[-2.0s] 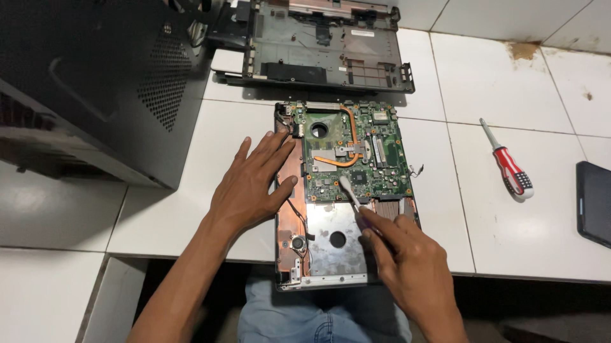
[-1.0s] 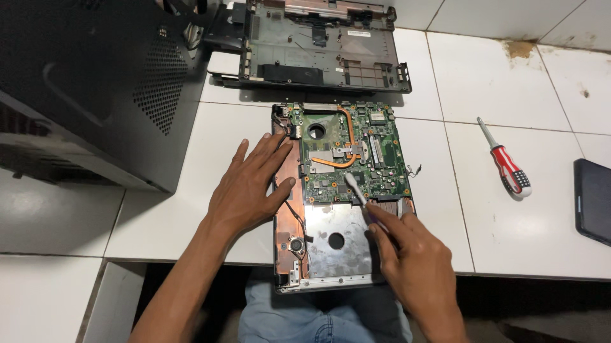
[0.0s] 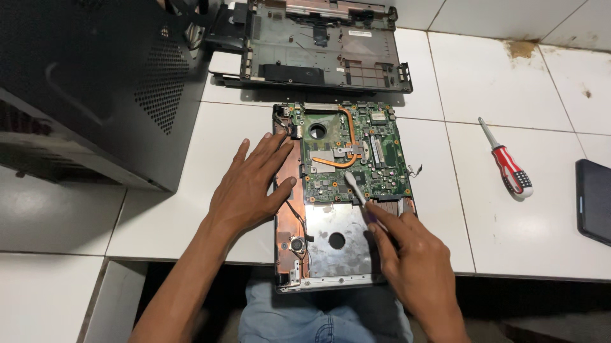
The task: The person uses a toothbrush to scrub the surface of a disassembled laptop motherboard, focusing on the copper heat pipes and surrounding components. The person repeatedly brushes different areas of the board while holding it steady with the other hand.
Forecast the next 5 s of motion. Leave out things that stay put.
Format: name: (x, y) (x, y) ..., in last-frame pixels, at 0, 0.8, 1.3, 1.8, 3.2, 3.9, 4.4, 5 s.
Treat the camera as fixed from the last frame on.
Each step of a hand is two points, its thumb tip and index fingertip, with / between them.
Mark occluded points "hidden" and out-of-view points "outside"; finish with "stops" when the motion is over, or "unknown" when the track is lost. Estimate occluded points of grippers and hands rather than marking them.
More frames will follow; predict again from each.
white and purple toothbrush: (368, 208) (380, 196) (362, 207) (360, 222) (391, 167) (406, 100) (409, 129) (408, 127)
left hand: (293, 181)/(292, 142) (293, 180)/(292, 140) (293, 180)/(293, 142) (292, 180)/(292, 142) (324, 153)/(321, 124) stops
right hand: (375, 230)/(371, 204) (385, 218)/(383, 194) (371, 231)/(364, 206) (369, 253)/(362, 223) (395, 183)/(391, 168) (423, 100)/(412, 96) (405, 120)/(418, 123) (407, 119)/(423, 119)

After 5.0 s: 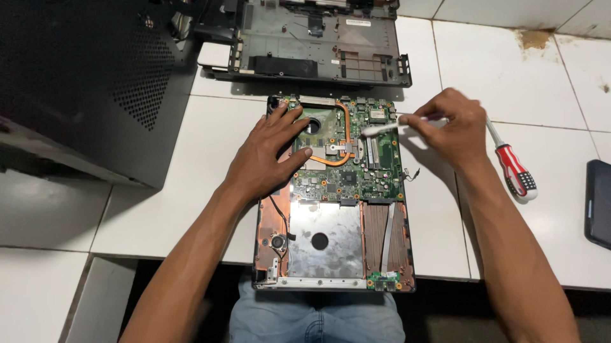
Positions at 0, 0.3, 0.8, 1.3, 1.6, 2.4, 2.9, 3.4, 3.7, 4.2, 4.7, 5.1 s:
white and purple toothbrush: (403, 125) (403, 127) (395, 132) (403, 120) (402, 117) (403, 117) (401, 127) (402, 127) (401, 129) (396, 122) (398, 115) (403, 110)
right hand: (401, 116)/(418, 116) (402, 121)/(414, 118) (391, 127)/(405, 127) (402, 115)/(416, 114) (399, 121)/(407, 115) (404, 115)/(413, 110) (401, 121)/(409, 117) (400, 122)/(411, 118) (399, 124)/(409, 119) (393, 119)/(402, 115) (401, 112)/(406, 109) (408, 105)/(411, 103)

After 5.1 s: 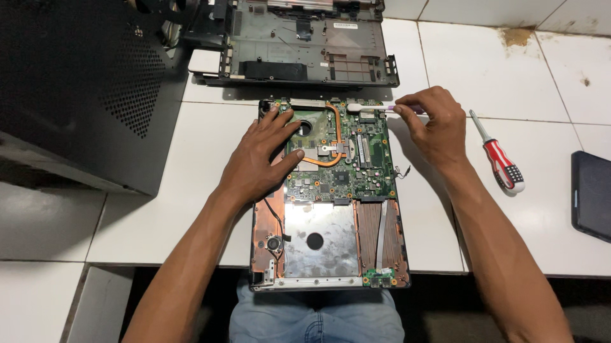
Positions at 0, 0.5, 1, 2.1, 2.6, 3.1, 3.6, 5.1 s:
right hand: (396, 104)/(398, 102) (395, 106)/(392, 102) (406, 107)/(405, 106) (409, 108)/(410, 109) (402, 112)/(403, 110) (410, 104)/(409, 104) (402, 112)/(404, 112) (396, 114)/(400, 114)

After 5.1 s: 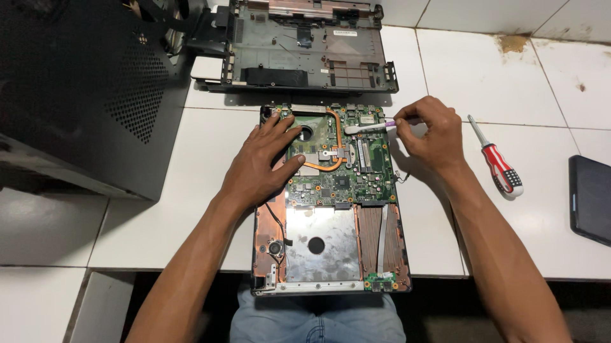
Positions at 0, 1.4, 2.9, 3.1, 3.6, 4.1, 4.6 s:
white and purple toothbrush: (388, 124) (388, 125) (386, 117) (384, 120) (370, 132) (348, 136) (348, 137)
right hand: (396, 120)/(399, 119) (395, 119)/(399, 119) (396, 114)/(396, 113) (393, 116)/(392, 114) (377, 128)/(377, 124) (357, 133)/(350, 127) (365, 128)/(356, 129)

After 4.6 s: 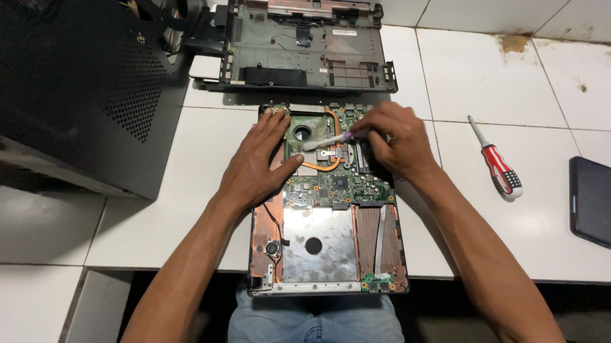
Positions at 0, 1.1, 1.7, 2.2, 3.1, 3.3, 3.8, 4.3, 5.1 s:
white and purple toothbrush: (347, 136) (344, 141) (351, 119) (345, 122) (351, 132) (362, 125) (363, 137) (367, 133) (354, 140)
right hand: (364, 127)/(355, 128) (363, 136)/(354, 134) (379, 126)/(366, 118) (371, 128)/(359, 120) (376, 131)/(365, 128) (389, 124)/(377, 121) (386, 126)/(380, 127) (377, 122)/(386, 124) (361, 129)/(372, 128)

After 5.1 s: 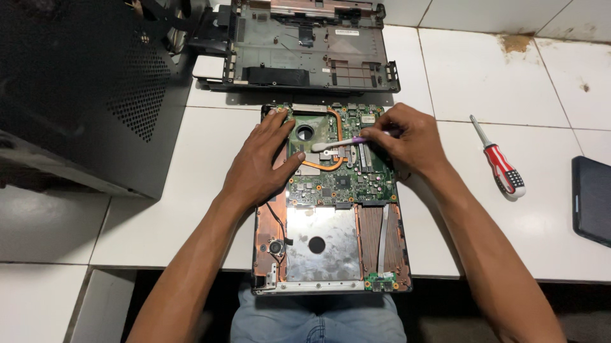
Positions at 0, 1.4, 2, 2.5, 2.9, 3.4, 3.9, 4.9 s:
white and purple toothbrush: (356, 140) (356, 142) (357, 143) (367, 134) (367, 137) (390, 134) (406, 143) (405, 118)
right hand: (363, 129)/(374, 128) (363, 133)/(376, 133) (364, 133)/(376, 134) (378, 124)/(389, 127) (378, 129)/(385, 131) (401, 127)/(408, 129) (411, 121)/(426, 130) (420, 100)/(433, 118)

